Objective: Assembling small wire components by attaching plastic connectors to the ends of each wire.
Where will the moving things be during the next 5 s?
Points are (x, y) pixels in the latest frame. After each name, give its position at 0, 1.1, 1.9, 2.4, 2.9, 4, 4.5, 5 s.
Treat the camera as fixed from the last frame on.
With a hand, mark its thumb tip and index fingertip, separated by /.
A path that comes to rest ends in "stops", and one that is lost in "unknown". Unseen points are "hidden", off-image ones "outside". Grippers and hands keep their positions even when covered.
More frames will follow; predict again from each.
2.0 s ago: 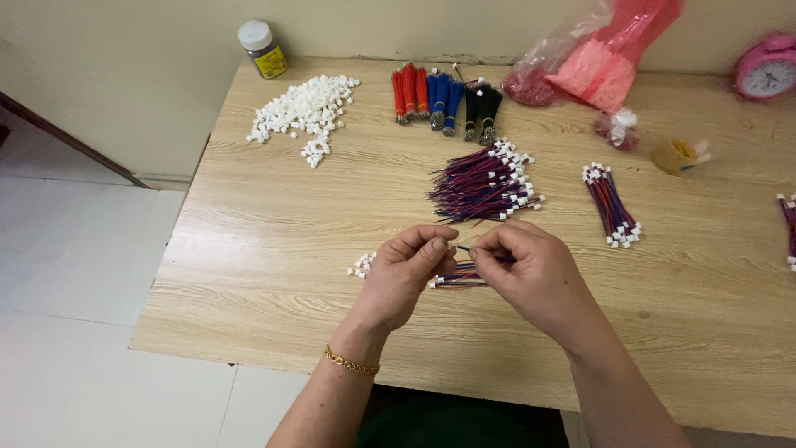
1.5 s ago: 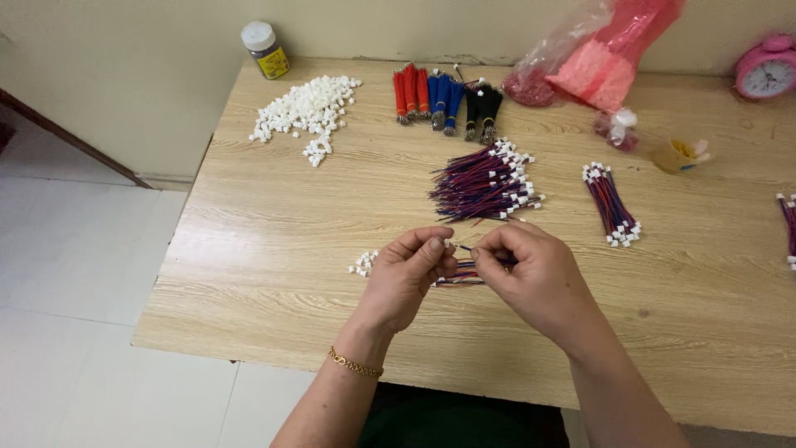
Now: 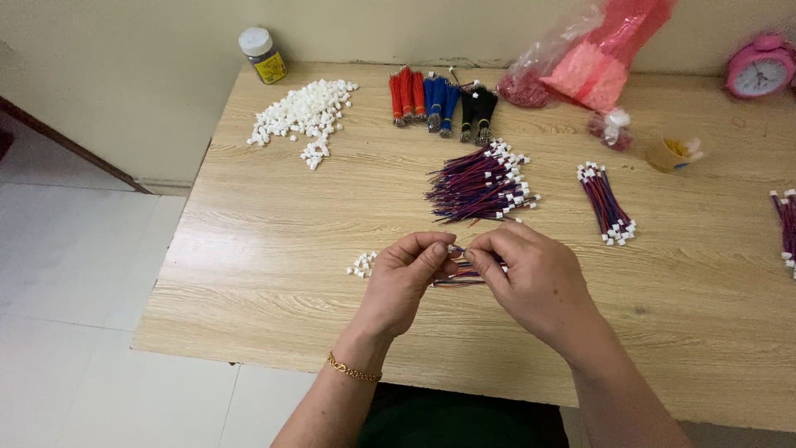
red, blue and black wire set: (485, 256) (487, 253) (482, 253) (478, 257) (464, 266) (469, 253) stops
red, blue and black wire set: hidden hidden hidden hidden hidden hidden (485, 174) (475, 236)
small white plastic connector: (450, 248) (454, 246) (450, 247) (456, 246) (446, 264) (443, 253) stops
left hand: (441, 246)/(450, 239) (445, 244)/(454, 238) (443, 242)/(450, 237) (446, 248)/(450, 241) (402, 300)/(404, 288) unknown
right hand: (472, 251)/(474, 256) (464, 252)/(461, 253) (466, 248)/(473, 255) (462, 249)/(467, 255) (456, 264)/(458, 262) (507, 190)/(505, 177) (505, 182)/(502, 169) (497, 234)/(492, 227)

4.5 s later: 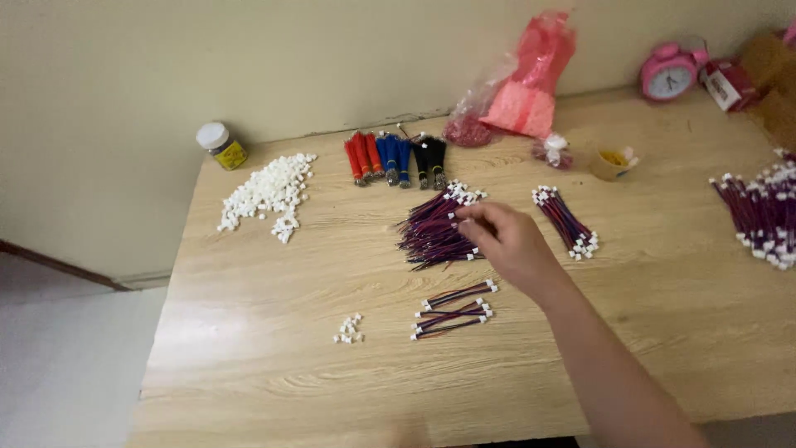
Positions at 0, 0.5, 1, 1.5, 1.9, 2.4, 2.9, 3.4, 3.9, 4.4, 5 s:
red, blue and black wire set: (445, 221) (443, 288) (451, 283) (448, 296) (456, 289) (452, 285) (444, 300) (443, 297) (447, 299) (452, 307) (455, 311)
small white plastic connector: hidden hidden hidden hidden hidden hidden hidden hidden (351, 307) (409, 305) (419, 312)
left hand: (477, 413)/(448, 386) (451, 298)/(461, 283) (406, 305)/(413, 303) (423, 305)/(426, 306) (413, 298)/(419, 290) (412, 293)/(418, 289) (414, 307)/(415, 301) (344, 340)/(338, 329) (354, 314)/(348, 300) (410, 310)/(408, 297) (414, 318)/(416, 304)
right hand: (464, 226)/(459, 214) (462, 286)/(456, 280) (492, 272)/(487, 263) (432, 300)/(432, 299) (439, 296)/(435, 298) (434, 289)/(429, 277) (429, 305)/(428, 300) (431, 301)/(429, 301) (429, 305)/(431, 306) (431, 313)/(435, 314) (433, 318)/(440, 322)

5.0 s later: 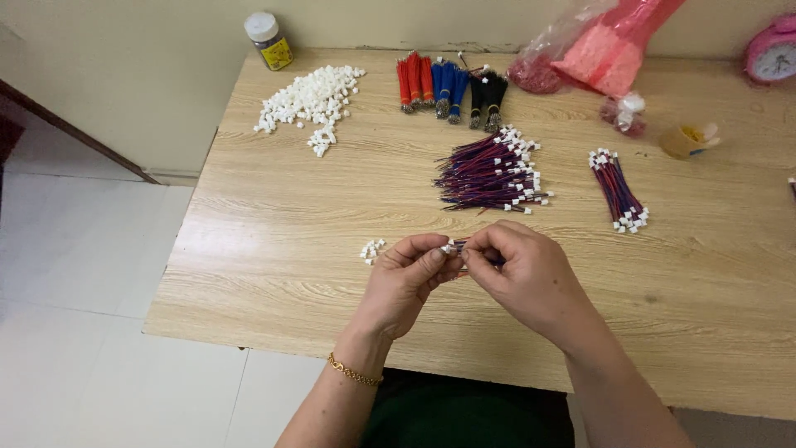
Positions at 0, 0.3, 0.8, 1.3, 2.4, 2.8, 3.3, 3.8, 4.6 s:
red, blue and black wire set: (473, 244) (473, 244) (473, 244) (473, 244) (473, 244) (473, 244) (473, 244) (473, 244) (498, 243)
red, blue and black wire set: (485, 254) (484, 254) (484, 255) (480, 257) (478, 247) (478, 246) (476, 252) (496, 235) (504, 242)
small white plastic connector: (448, 248) (447, 249) (447, 251) (449, 254) (442, 241) (445, 242) (450, 246) (465, 231) hidden
left hand: (441, 252)/(445, 240) (442, 254)/(445, 241) (442, 255)/(445, 243) (446, 257)/(447, 246) (438, 243)/(442, 233) (441, 244)/(445, 234) (441, 255)/(443, 245) (432, 259)/(434, 251) (490, 267)/(487, 244)
right hand: (466, 253)/(471, 258) (465, 253)/(471, 260) (464, 253)/(470, 261) (463, 255)/(468, 260) (459, 251)/(466, 256) (466, 244)/(472, 252) (456, 252)/(459, 252) (526, 197)/(526, 189) (525, 155)/(523, 145)

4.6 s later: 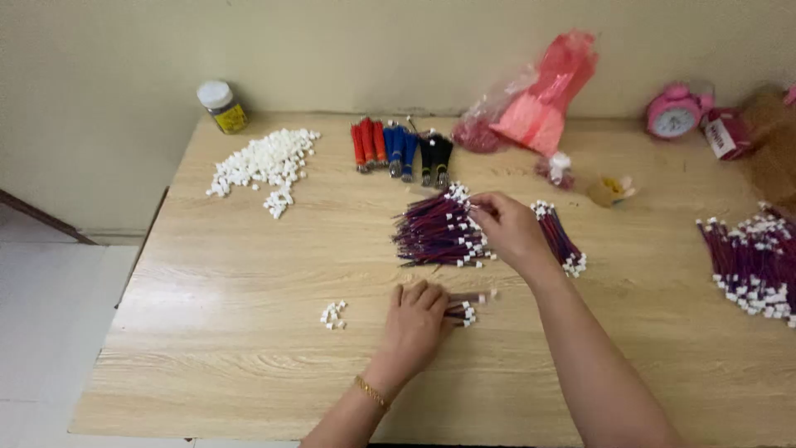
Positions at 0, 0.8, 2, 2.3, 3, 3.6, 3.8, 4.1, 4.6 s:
red, blue and black wire set: (458, 212) (441, 292) (442, 290) (441, 290) (450, 289) (444, 297) (444, 296) (444, 305) (444, 311)
left hand: (453, 322)/(447, 299) (437, 300)/(440, 299) (403, 291)/(408, 285) (406, 291)/(408, 289) (320, 314)/(318, 300) (348, 322)/(345, 319) (359, 303)/(359, 294) (384, 291)/(394, 279) (395, 298)/(404, 290)
right hand: (475, 213)/(472, 204) (457, 302)/(456, 265) (432, 292)/(429, 297) (430, 287)/(425, 292) (436, 293)/(434, 290) (432, 297)/(430, 294) (426, 303)/(427, 301) (426, 310)/(427, 308) (423, 312)/(426, 315)

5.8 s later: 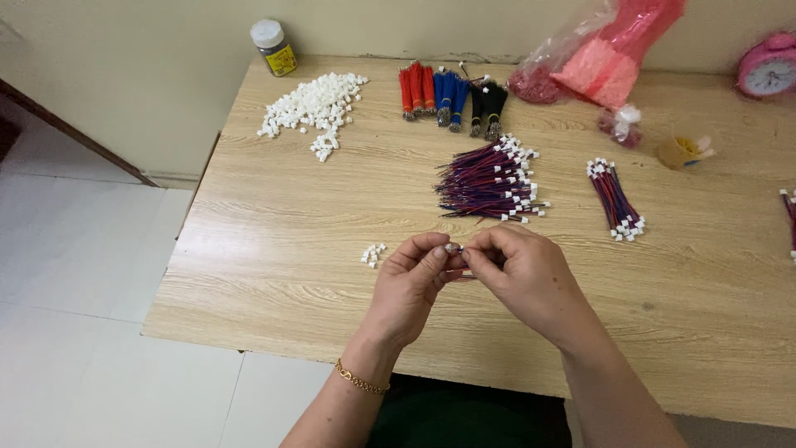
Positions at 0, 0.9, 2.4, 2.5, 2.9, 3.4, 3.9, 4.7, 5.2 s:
red, blue and black wire set: hidden hidden hidden hidden hidden hidden hidden (550, 161) (481, 219)
left hand: (442, 249)/(446, 238) (444, 254)/(449, 243) (441, 244)/(447, 237) (440, 246)/(447, 239) (444, 252)/(447, 243) (433, 262)/(436, 254) (426, 266)/(430, 255) (436, 260)/(440, 245) (479, 225)/(482, 196)
right hand: (466, 254)/(467, 255) (471, 255)/(475, 260) (465, 252)/(466, 255) (465, 251)/(467, 255) (460, 250)/(464, 253) (517, 225)/(517, 215) (547, 198)/(540, 187) (570, 160)/(570, 157) (503, 231)/(499, 192)

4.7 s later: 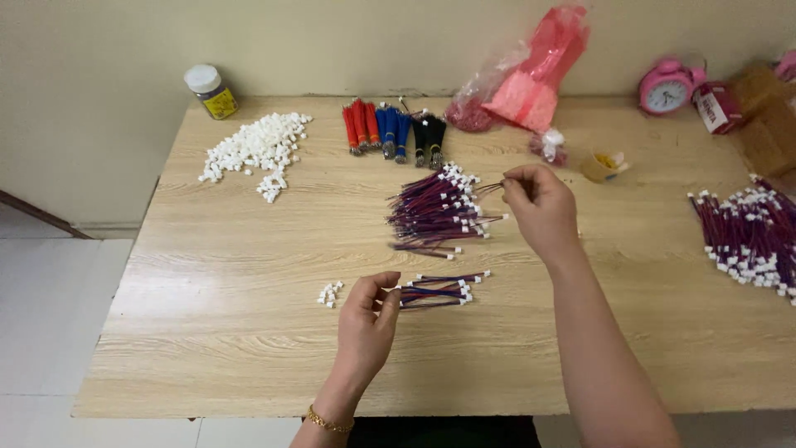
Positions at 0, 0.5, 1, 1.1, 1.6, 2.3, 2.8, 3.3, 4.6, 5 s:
red, blue and black wire set: (490, 187) (428, 253) (421, 267) (421, 266) (422, 262) (429, 274) (428, 271) (416, 275) (431, 277) (432, 283)
left hand: (394, 293)/(396, 277) (426, 260)/(427, 231) (419, 271)/(428, 262) (418, 272)/(428, 262) (375, 281)/(378, 281) (377, 272)/(387, 267) (388, 274)/(392, 272) (373, 272)/(372, 261) (390, 277)/(391, 265) (394, 278)/(399, 277)
right hand: (507, 185)/(507, 182) (451, 261)/(443, 225) (431, 270)/(427, 244) (431, 269)/(428, 244) (457, 248)/(458, 220) (413, 279)/(410, 278) (413, 274)/(408, 273) (403, 278)/(401, 273) (413, 281)/(414, 279) (412, 285)/(413, 284)

